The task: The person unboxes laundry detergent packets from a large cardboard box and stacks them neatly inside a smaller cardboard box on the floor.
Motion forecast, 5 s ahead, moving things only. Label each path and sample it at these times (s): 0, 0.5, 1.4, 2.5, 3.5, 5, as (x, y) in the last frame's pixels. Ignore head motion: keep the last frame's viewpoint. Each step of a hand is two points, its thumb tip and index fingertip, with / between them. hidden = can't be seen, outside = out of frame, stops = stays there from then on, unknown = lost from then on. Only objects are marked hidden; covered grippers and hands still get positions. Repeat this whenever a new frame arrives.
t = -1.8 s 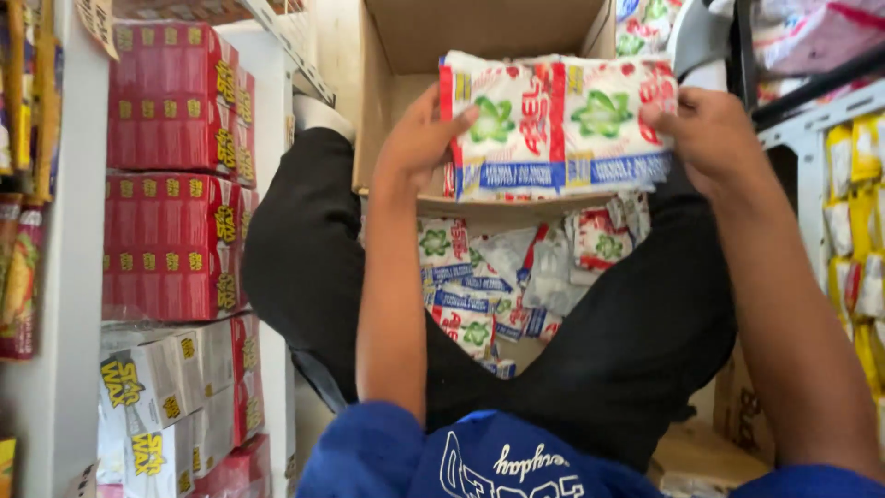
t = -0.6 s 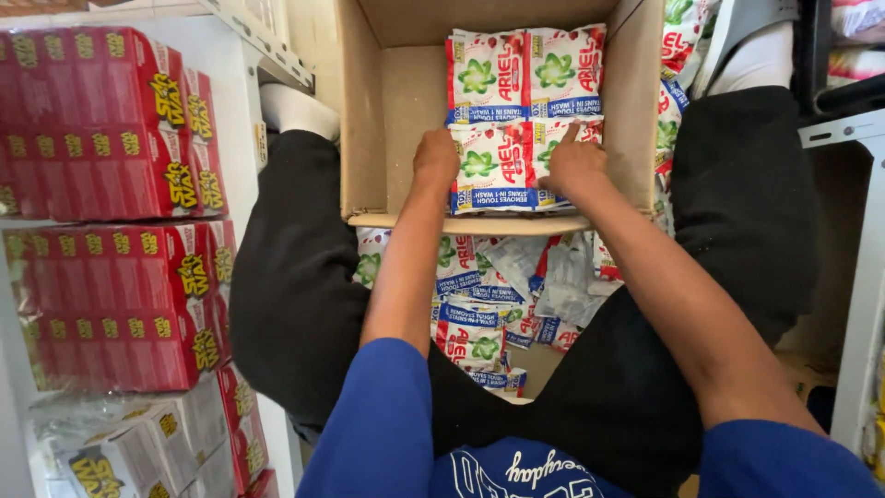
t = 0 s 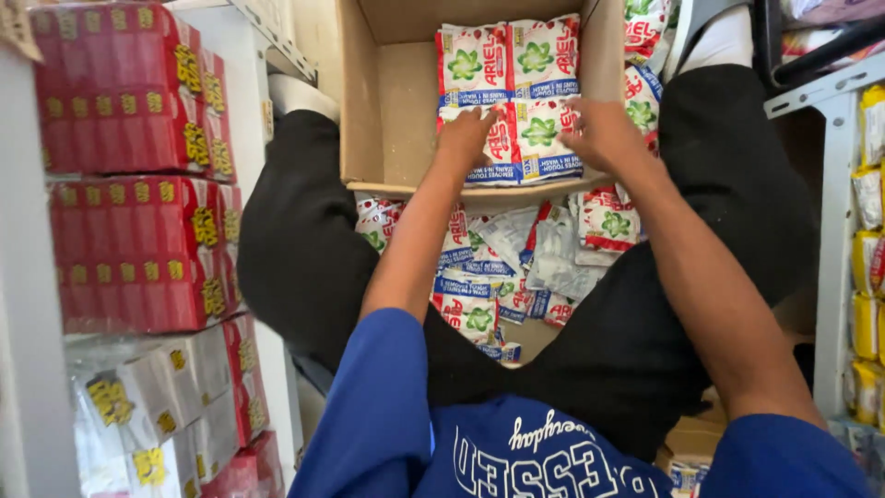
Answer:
folded Ariel detergent sachet strip: (463, 311) (463, 311) (456, 322) (534, 284) (523, 246) (512, 70)
left hand: (485, 168)/(498, 112) (521, 161)/(513, 155) (451, 265)/(451, 259) (456, 284)/(459, 257) (450, 246)/(459, 235) (467, 69)/(454, 40)
right hand: (561, 137)/(570, 101) (577, 165)/(594, 170) (480, 311)/(475, 270) (573, 252)/(566, 240) (560, 267)/(553, 231) (543, 61)/(544, 0)

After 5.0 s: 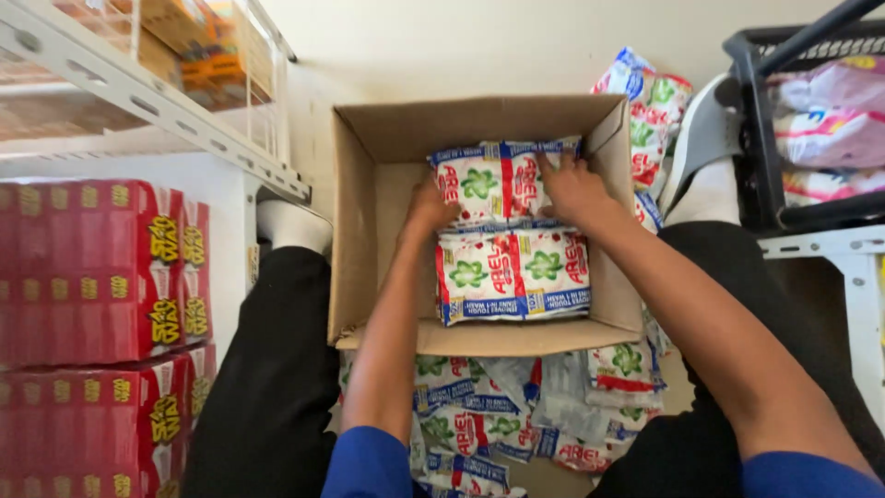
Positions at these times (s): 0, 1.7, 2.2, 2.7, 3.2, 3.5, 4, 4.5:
folded Ariel detergent sachet strip: (436, 376) (436, 376) (436, 376) (382, 363) (374, 358) (377, 361) (397, 361) (430, 347)
left hand: (459, 208)/(445, 177) (461, 382)/(451, 353) (403, 475)/(389, 442) (340, 355)/(318, 355) (328, 348)/(305, 341) (340, 346)/(308, 333) (357, 343)/(326, 332) (388, 336)/(374, 312)
right hand: (541, 215)/(540, 156) (487, 355)/(508, 321) (462, 455)/(495, 454) (427, 376)/(429, 360) (401, 360)/(417, 329) (400, 366)/(414, 340) (435, 373)/(440, 364) (455, 357)/(460, 342)

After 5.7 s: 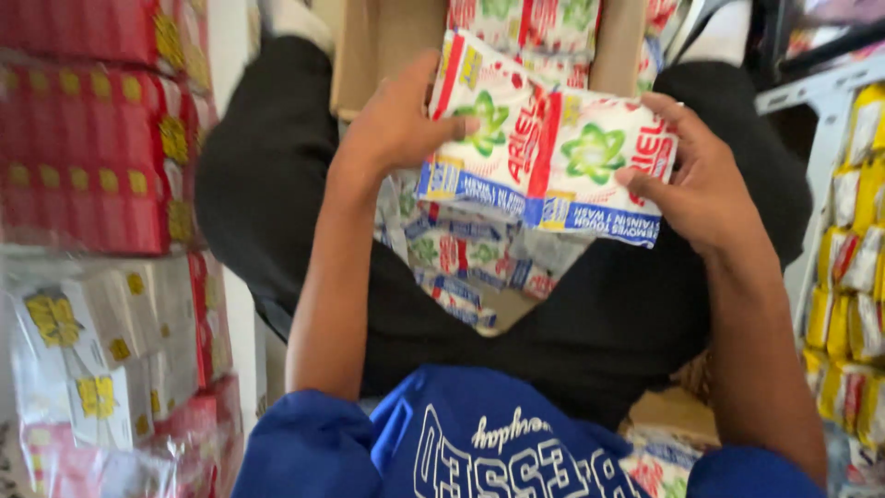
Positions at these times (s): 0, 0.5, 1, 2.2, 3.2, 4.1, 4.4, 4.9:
folded Ariel detergent sachet strip: (543, 149) outside (528, 1) outside hidden hidden hidden hidden
long Ariel detergent sachet strip: (442, 221) (442, 221) (442, 221) (442, 221) (474, 206) (484, 214) (487, 213) (492, 224)
left hand: (471, 126)/(454, 73) outside (472, 12)/outside outside (455, 181)/(453, 181) (422, 187)/(434, 157) (423, 196)/(435, 178) (465, 207)/(477, 197)
right hand: (615, 177)/(636, 106) outside (557, 14)/outside (562, 50)/(574, 35) (521, 215)/(503, 191) (523, 183)/(523, 178) (553, 202)/(549, 169) (528, 210)/(535, 197)

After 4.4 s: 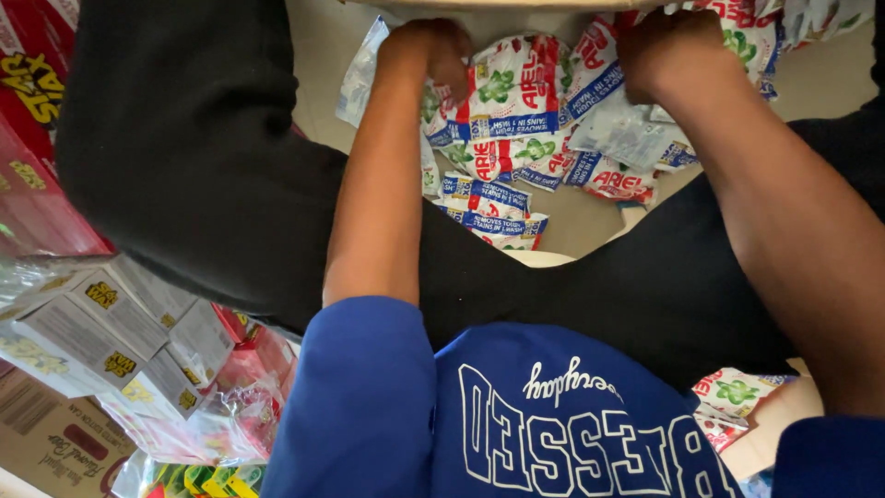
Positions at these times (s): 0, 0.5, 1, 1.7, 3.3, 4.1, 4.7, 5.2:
long Ariel detergent sachet strip: (539, 86) (548, 101) (538, 95) (474, 100) outside (639, 87) (747, 57) (785, 46)
left hand: (446, 97)/(462, 61) (505, 118)/(523, 96) (476, 65)/(479, 45) (387, 56)/(385, 41) (524, 38)/outside (561, 149)/outside (585, 31)/outside (482, 101)/(558, 107)
right hand: (639, 83)/(639, 23) (599, 94)/(611, 69) unknown

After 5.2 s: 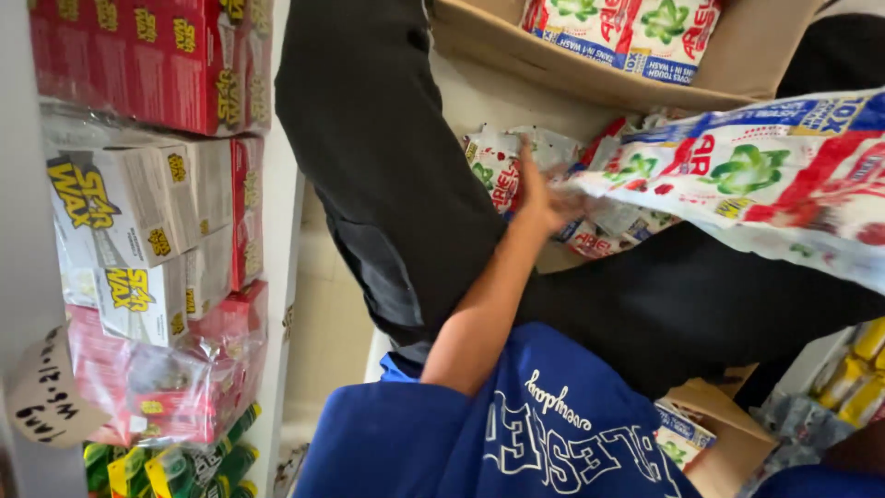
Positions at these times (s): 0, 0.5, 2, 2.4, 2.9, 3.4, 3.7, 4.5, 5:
long Ariel detergent sachet strip: (726, 173) (692, 207) (627, 167) (603, 166) (613, 168) (604, 185) (624, 183) (657, 169) (582, 133)
left hand: (527, 142)/(570, 172) (579, 165)/(576, 148) (559, 144)/(566, 101) (534, 129)/(490, 98) (625, 202)/(604, 140) (571, 145)/(542, 127) (577, 156)/(566, 142) (648, 172)/(644, 136) (520, 64)/(518, 86)

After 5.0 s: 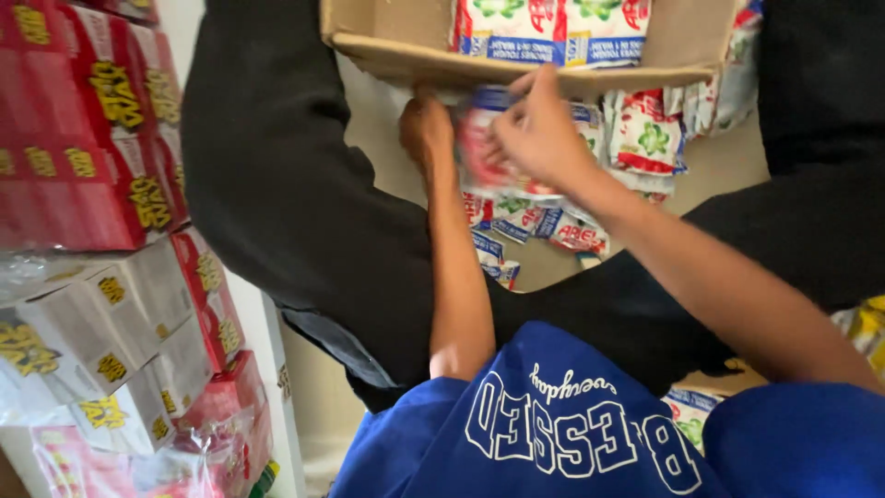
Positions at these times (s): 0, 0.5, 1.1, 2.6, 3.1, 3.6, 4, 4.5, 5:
long Ariel detergent sachet strip: (519, 138) (495, 144) (523, 156) outside outside (556, 9) outside (562, 0) (566, 11)
left hand: (437, 82)/(444, 101) (433, 123)/(407, 133) (478, 168)/(439, 109) outside outside (486, 27)/outside outside (498, 55)/outside (490, 19)/outside
right hand: (504, 126)/(514, 93) (535, 132)/(572, 114) (567, 162)/(577, 153) outside outside outside outside (594, 70)/outside (605, 50)/outside

